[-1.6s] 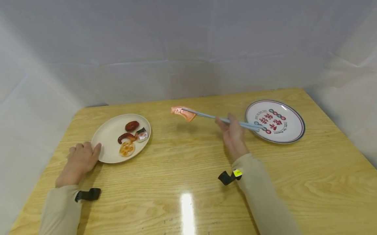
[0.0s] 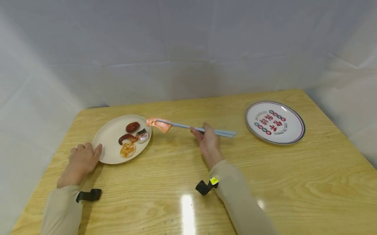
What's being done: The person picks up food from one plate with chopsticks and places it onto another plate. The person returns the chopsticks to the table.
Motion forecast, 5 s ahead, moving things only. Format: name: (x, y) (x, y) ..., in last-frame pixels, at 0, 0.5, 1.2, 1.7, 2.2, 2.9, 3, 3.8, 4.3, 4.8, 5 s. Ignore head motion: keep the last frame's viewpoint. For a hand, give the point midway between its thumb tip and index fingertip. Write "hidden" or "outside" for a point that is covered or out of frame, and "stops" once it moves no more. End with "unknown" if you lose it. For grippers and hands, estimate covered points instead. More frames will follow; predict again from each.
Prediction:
light blue chopsticks: (196, 129) (191, 133) (180, 136) (172, 138) (164, 140) (154, 143) (153, 143) (145, 145) (160, 139) (190, 125) (199, 124)
orange salmon slice: (160, 124) (154, 130) (141, 134) (133, 136) (125, 139) (117, 144) (116, 144) (112, 149) stops
right hand: (199, 123) (193, 127) (181, 130) (174, 133) (166, 133) (156, 137) (155, 137) (147, 137) (159, 132) (187, 120) (194, 118)

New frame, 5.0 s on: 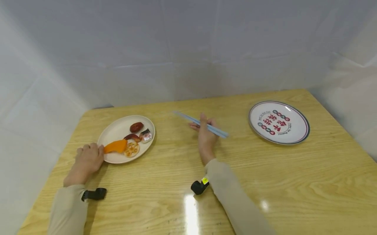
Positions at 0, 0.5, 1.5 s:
light blue chopsticks: (201, 124) (212, 124) hidden

